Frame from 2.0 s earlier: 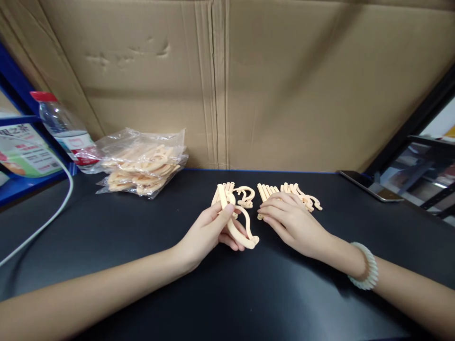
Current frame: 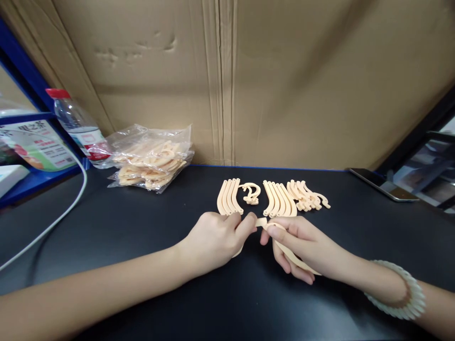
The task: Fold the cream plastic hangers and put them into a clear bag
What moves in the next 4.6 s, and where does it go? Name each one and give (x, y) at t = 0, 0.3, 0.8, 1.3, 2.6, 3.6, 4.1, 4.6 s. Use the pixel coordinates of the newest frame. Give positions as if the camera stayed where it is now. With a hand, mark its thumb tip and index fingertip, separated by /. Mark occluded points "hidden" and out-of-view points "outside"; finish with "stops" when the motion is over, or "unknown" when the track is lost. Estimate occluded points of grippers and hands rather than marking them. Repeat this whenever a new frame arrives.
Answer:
cream plastic hanger arm: (245, 227) (250, 227) (238, 228) (230, 228) (230, 221) (213, 202) (214, 194) (214, 185)
cream plastic hanger hook: (238, 252) (242, 258) (241, 256) (257, 230) (270, 250) (274, 212) (247, 190) (252, 183)
small cream hanger extension piece: (286, 248) (281, 231) (306, 192) (310, 189) hidden hidden hidden hidden
row of cream hanger arms: (229, 197) (229, 197) (229, 197) (229, 197) (229, 197) (229, 197) (224, 191) (225, 181)
left hand: (247, 228)/(250, 224) (254, 231)/(245, 237) (253, 216)/(254, 229) (245, 198)/(240, 207) (255, 245)/(255, 251) (213, 206)/(222, 214) (250, 246)/(250, 209) (238, 229)/(240, 198)
right hand: (265, 226)/(264, 244) (266, 229)/(274, 249) (304, 193)/(291, 194) (321, 189)/(302, 194) (268, 253)/(274, 253) (274, 215)/(269, 209) (249, 201)/(245, 201) (259, 201)/(257, 187)

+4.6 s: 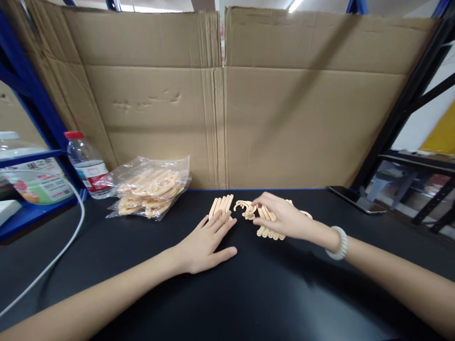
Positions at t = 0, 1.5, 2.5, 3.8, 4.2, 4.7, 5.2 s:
cream plastic hanger arm: (213, 209) hidden (217, 197) stops
cream plastic hanger arm: (262, 215) (260, 200) hidden (259, 195) stops
row of cream hanger arms: (223, 206) hidden (226, 195) (228, 198) stops
row of cream hanger arms: (271, 222) (269, 203) (269, 194) stops
bunch of cream hanger hooks: (244, 209) (244, 209) (241, 193) (245, 192) stops
pile of small cream hanger pieces: (299, 210) (297, 195) (289, 195) stops
right hand: (253, 222)/(250, 209) (269, 205)/(262, 190) (244, 199)/(237, 192) (266, 213)/(261, 215) (264, 215)/(260, 217) (264, 217)/(259, 219) (257, 200)/(253, 199)

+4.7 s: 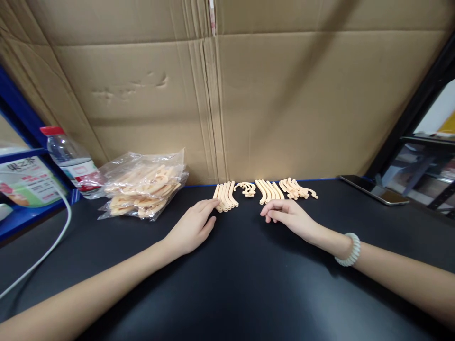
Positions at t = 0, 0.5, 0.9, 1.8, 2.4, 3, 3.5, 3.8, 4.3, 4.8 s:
cream plastic hanger arm: (216, 193) (216, 193) (213, 196) (240, 213) (225, 215) (232, 227) (234, 225) (233, 225) (233, 224) (233, 220)
cream plastic hanger hook: hidden hidden (247, 188) (257, 196) (268, 207) (262, 200) (263, 202) (265, 203) (263, 203) (267, 205)
left hand: (214, 217)/(222, 203) (213, 217)/(221, 211) (215, 216)/(219, 219) (252, 230)/(247, 230) (247, 220)/(238, 221) (253, 229)/(248, 237) (255, 231)/(248, 237) (255, 231)/(248, 236) (256, 231)/(248, 237) (258, 234)/(248, 236)
right hand: (269, 214)/(263, 217) (260, 196)/(256, 195) (250, 194)/(247, 192) (265, 204)/(263, 207) (261, 217)/(262, 216) (256, 222)/(262, 226) (259, 225)/(263, 227) (261, 225)/(265, 226) (256, 225)/(264, 227) (256, 225)/(264, 228)

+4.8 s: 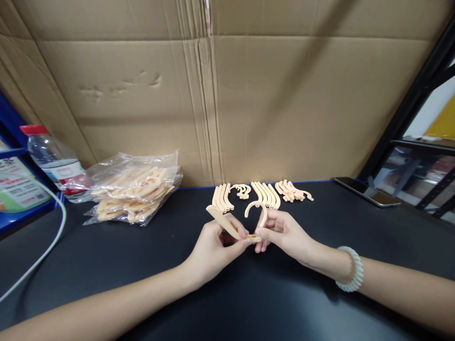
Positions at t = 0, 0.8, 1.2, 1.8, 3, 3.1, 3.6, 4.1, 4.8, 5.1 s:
cream plastic hanger arm: (227, 225) (226, 212) (221, 212) (218, 213) (222, 219) (223, 218) (223, 221) (222, 219) (219, 208) (227, 221)
cream plastic hanger hook: (262, 209) (261, 206) (254, 203) (251, 201) (245, 216) (246, 216) (243, 223) (245, 216) (248, 196) (253, 201)
cream plastic hanger arm: (257, 192) (257, 192) (256, 190) (257, 195) (267, 208) (270, 206) (268, 212) (274, 221) (271, 215) (276, 218)
left hand: (254, 240)/(243, 241) (255, 233)/(246, 226) (251, 231)/(242, 225) (250, 227)/(246, 221) (254, 238)/(247, 233) (254, 240)/(247, 234) (255, 243)/(251, 239) (253, 241)/(245, 237) (234, 217)/(230, 213) (222, 225)/(223, 219)
right hand: (251, 231)/(259, 233) (253, 222)/(253, 217) (268, 208)/(253, 199) (265, 206)/(260, 209) (257, 227)/(255, 223) (256, 227)/(255, 224) (253, 236)/(253, 233) (254, 243)/(253, 236) (283, 213)/(284, 206) (293, 217)/(296, 210)

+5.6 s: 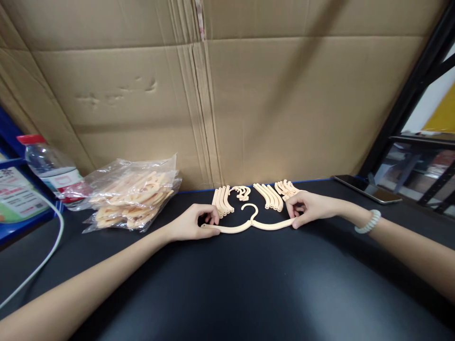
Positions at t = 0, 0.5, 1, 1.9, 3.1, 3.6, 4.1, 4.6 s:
cream plastic hanger hook: hidden hidden hidden hidden hidden hidden (240, 192) (241, 182)
left hand: (220, 231)/(217, 229) (221, 229)/(214, 228) (210, 224)/(209, 224) (207, 212)/(209, 210) (212, 213)/(219, 209) (218, 214)/(221, 213) (219, 215)/(220, 216) (213, 209)/(216, 213)
right hand: (292, 230)/(295, 222) (290, 226)/(295, 220) (300, 228)/(297, 217) (295, 223)/(299, 219) (297, 215)/(308, 214) (280, 196)/(292, 201) (238, 202)/(234, 195) (246, 176)/(246, 179)

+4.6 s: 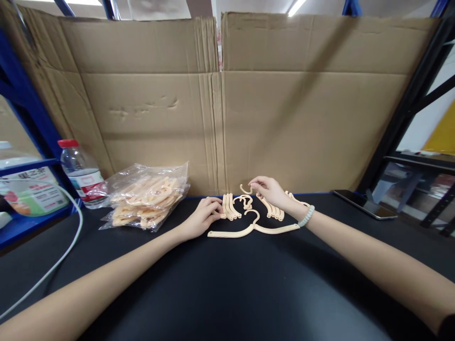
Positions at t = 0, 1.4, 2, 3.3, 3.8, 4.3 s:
cream plastic hanger arm: (220, 209) (242, 235) (233, 236) (233, 232) (236, 230) (230, 225)
cream plastic hanger hook: (247, 190) (271, 221) (271, 214) (270, 217) (264, 225) (260, 217)
left hand: (220, 214)/(222, 218) (255, 251)/(237, 205) (257, 243)/(248, 242) (257, 244)/(246, 232) (266, 251)/(258, 245) (260, 242)/(256, 238)
right hand: (251, 185)/(251, 188) (264, 232)/(263, 222) (264, 231)/(262, 238) (262, 237)/(263, 241) (261, 237)/(260, 244) (269, 213)/(265, 215)

